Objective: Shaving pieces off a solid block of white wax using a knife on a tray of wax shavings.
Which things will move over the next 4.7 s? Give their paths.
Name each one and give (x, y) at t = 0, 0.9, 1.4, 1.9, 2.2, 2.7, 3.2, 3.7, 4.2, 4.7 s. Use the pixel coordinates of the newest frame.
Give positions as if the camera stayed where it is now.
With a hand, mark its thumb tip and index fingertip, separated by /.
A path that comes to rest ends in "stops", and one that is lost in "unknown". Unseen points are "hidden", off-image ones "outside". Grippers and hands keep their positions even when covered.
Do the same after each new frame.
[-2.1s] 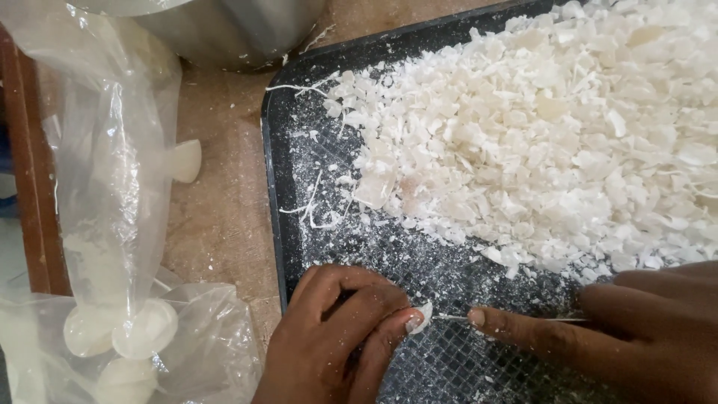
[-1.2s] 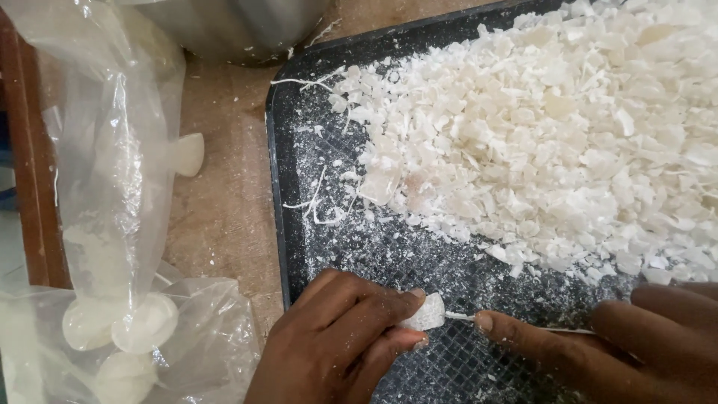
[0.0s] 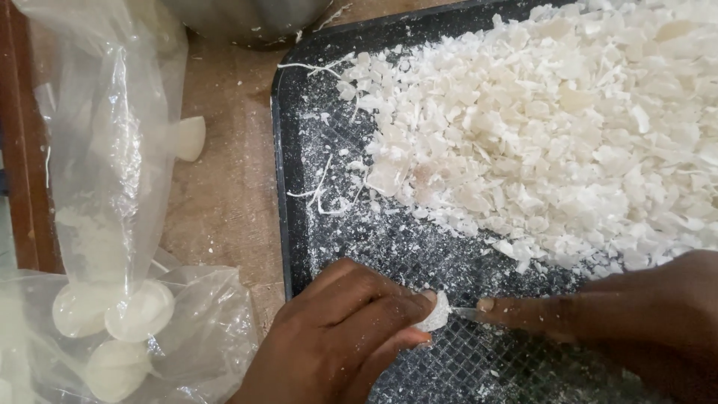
small white wax chunk: (435, 313) (475, 337) (439, 303) (448, 298) (449, 304) (457, 314) (459, 311) (461, 298) (443, 274) (449, 275)
knife with blue handle: (471, 314) (440, 255) (482, 290) (479, 298) (473, 299) (479, 310) (475, 305) (483, 292) (495, 256) (488, 268)
left hand: (429, 341)/(430, 310) (462, 372)/(468, 335) (426, 328)/(428, 305) (417, 318)/(427, 308) (418, 323)/(428, 316) (442, 341)/(436, 327) (430, 324)/(436, 318) (438, 321)/(441, 300) (419, 290)/(437, 260) (430, 295)/(438, 252)
right hand: (583, 389)/(503, 314) (545, 310)/(471, 247) (595, 333)/(522, 284) (587, 323)/(507, 293) (590, 328)/(503, 296) (586, 331)/(498, 308) (580, 329)/(491, 301) outside/(493, 278) (593, 393)/(519, 248) (585, 391)/(513, 257)

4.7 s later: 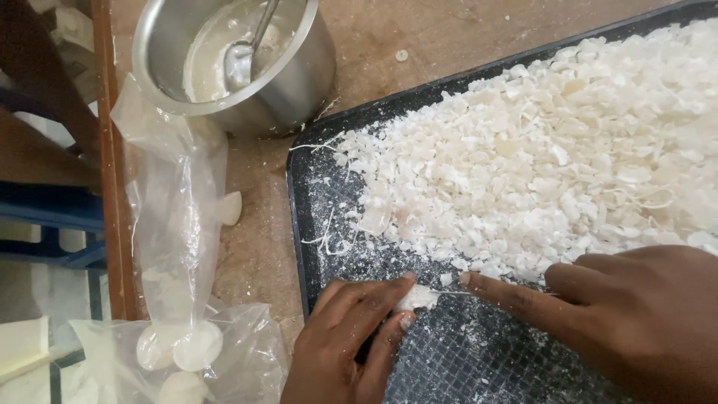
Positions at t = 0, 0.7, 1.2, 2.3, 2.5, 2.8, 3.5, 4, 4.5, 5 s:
small white wax chunk: (417, 299) (432, 322) (431, 327) (429, 324) (426, 328) (416, 320) (381, 354) (385, 362) hidden hidden
knife with blue handle: (458, 293) (464, 316) (460, 330) (453, 332) (464, 342) (496, 320) (495, 325) (485, 329) (485, 326) (482, 322)
left hand: (404, 316)/(407, 280) (416, 339)/(425, 306) (423, 341)/(425, 311) (425, 345)/(432, 311) (423, 351)/(433, 311) (404, 340)/(426, 309) (409, 348)/(419, 328) (414, 357)/(410, 344) (411, 361)/(408, 354) (411, 362)/(410, 348)
right hand: (545, 392)/(479, 282) outside/(490, 310) outside/(492, 333) outside/(470, 327) outside/(495, 340) outside/(528, 318) outside/(523, 311) outside/(516, 312) (563, 384)/(506, 306) (549, 343)/(504, 303)

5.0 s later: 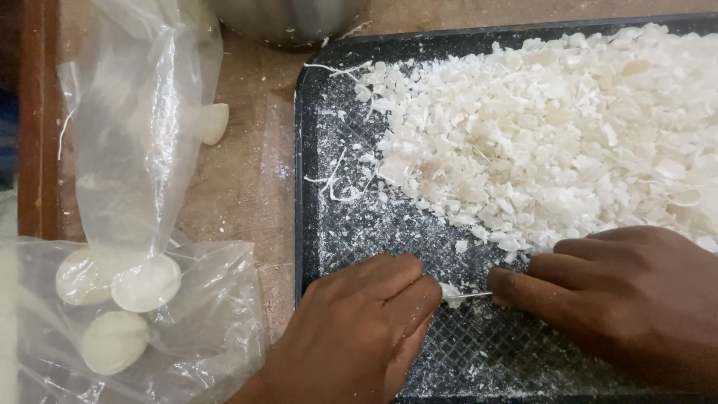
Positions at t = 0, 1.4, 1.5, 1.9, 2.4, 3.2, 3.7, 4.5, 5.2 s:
small white wax chunk: hidden (390, 241) (396, 247) (414, 261) (426, 279) (441, 288) (438, 290) (434, 292) (424, 286)
knife with blue handle: (476, 295) (488, 264) (495, 244) (482, 258) (461, 267) (467, 300) (460, 299) (450, 306) (437, 303)
left hand: (420, 325)/(425, 310) (390, 265)/(404, 216) (398, 270)/(411, 226) (404, 282)/(429, 225) (407, 294)/(430, 267) (433, 306)/(440, 279) (422, 295)/(426, 290) (418, 292)/(423, 294) (409, 297)/(425, 280)
right hand: (543, 321)/(502, 279) (543, 305)/(530, 275) (549, 290)/(532, 254) (541, 291)/(526, 258) (544, 362)/(486, 252) (552, 338)/(495, 287) (543, 328)/(489, 278) (530, 361)/(481, 293) (511, 370)/(464, 287)

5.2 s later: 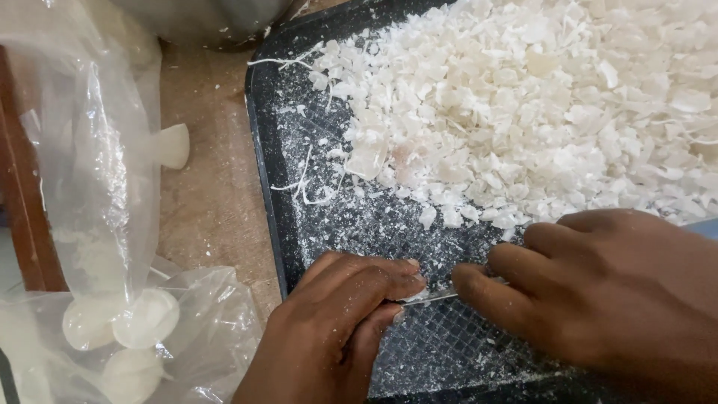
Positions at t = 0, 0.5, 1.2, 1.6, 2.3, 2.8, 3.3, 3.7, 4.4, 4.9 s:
small white wax chunk: (413, 295) (395, 300) (363, 283) (376, 286) (394, 282) (378, 273) (387, 260) (400, 253) (448, 250) (544, 286)
knife with blue handle: (440, 296) (447, 288) (521, 269) (551, 131) (583, 108) (582, 252) (541, 340) (494, 229) (629, 185) (627, 182)
left hand: (397, 309)/(413, 288) (380, 321)/(405, 288) (348, 300)/(368, 264) (369, 313)/(380, 274) (385, 303)/(402, 272) (370, 293)/(386, 256) (377, 278)/(393, 237) (389, 271)/(402, 229) (444, 272)/(445, 228) (539, 301)/(546, 275)
right hand: (525, 360)/(467, 276) (525, 359)/(471, 269) (581, 299)/(570, 268) (602, 179)/(600, 134) (662, 172)/(537, 115) (594, 324)/(509, 273) (636, 325)/(558, 315) (632, 240)/(536, 232) (591, 218)/(480, 192) (562, 227)/(475, 178)

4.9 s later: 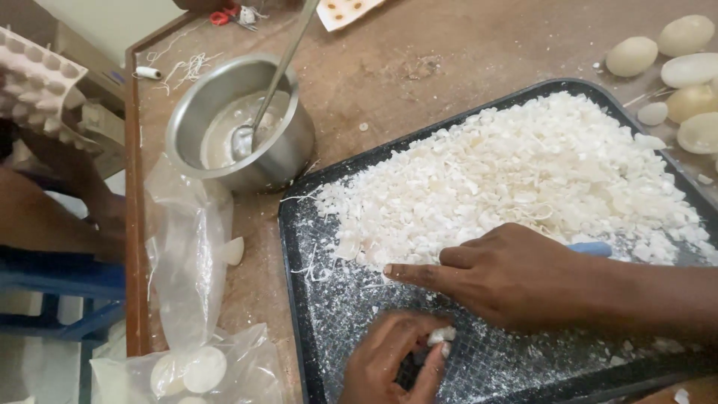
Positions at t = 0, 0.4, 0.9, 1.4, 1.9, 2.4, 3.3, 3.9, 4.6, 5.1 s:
small white wax chunk: (442, 336) (468, 361) (382, 294) (427, 316) (446, 338) (449, 341) (435, 322) (413, 307) (420, 310) (420, 309)
knife with blue handle: (471, 263) (462, 265) (406, 280) (455, 281) (459, 292) (449, 299) (452, 312) (464, 267) (418, 278) (457, 262)
left hand: (441, 347)/(442, 327) (469, 369)/(470, 351) (382, 307)/(382, 280) (416, 312)/(420, 293) (437, 332)/(441, 316) (428, 331)/(436, 316) (431, 343)/(435, 318) (404, 299)/(409, 286) (409, 303)/(415, 302) (409, 303)/(417, 295)
right hand: (443, 294)/(388, 267) (447, 305)/(394, 274) (458, 301)/(401, 262) (452, 340)/(391, 305) (447, 372)/(380, 317) (441, 361)/(382, 314) (451, 358)/(389, 334) (454, 353)/(390, 290) (455, 283)/(396, 241) (443, 302)/(393, 262)

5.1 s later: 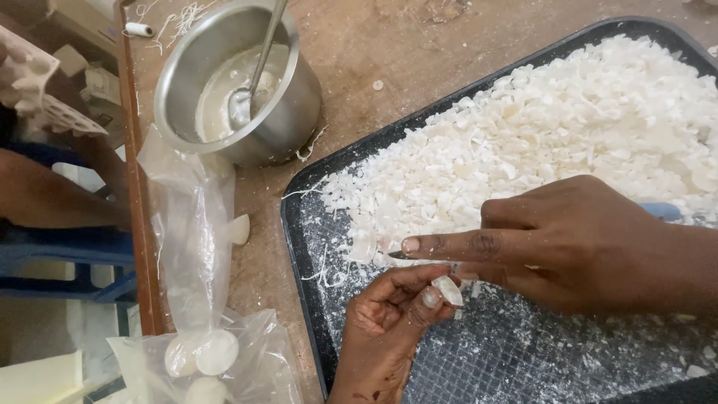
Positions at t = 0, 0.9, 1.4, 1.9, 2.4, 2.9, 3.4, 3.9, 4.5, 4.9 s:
small white wax chunk: (448, 291) (472, 318) (475, 321) (476, 320) (465, 308) (455, 296) (445, 285) (440, 284) (466, 301) (472, 310)
knife with blue handle: (494, 241) (491, 277) (488, 281) (487, 282) (486, 291) (486, 286) (439, 249) (476, 232) (489, 264) (486, 271)
left hand: (435, 286)/(444, 274) (454, 310)/(458, 306) (453, 310)/(456, 306) (451, 313)/(451, 303) (452, 331)/(455, 296) (441, 313)/(441, 282) (430, 288)/(437, 273) (427, 284)/(435, 273) (452, 308)/(453, 291) (463, 314)/(461, 288)
right hand: (475, 287)/(417, 241) (471, 350)/(404, 300) (472, 345)/(401, 288) (472, 346)/(408, 297) (475, 351)/(408, 301) (482, 344)/(415, 299) (471, 255)/(420, 202) (460, 284)/(410, 225) (472, 335)/(410, 288) (476, 334)/(411, 294)

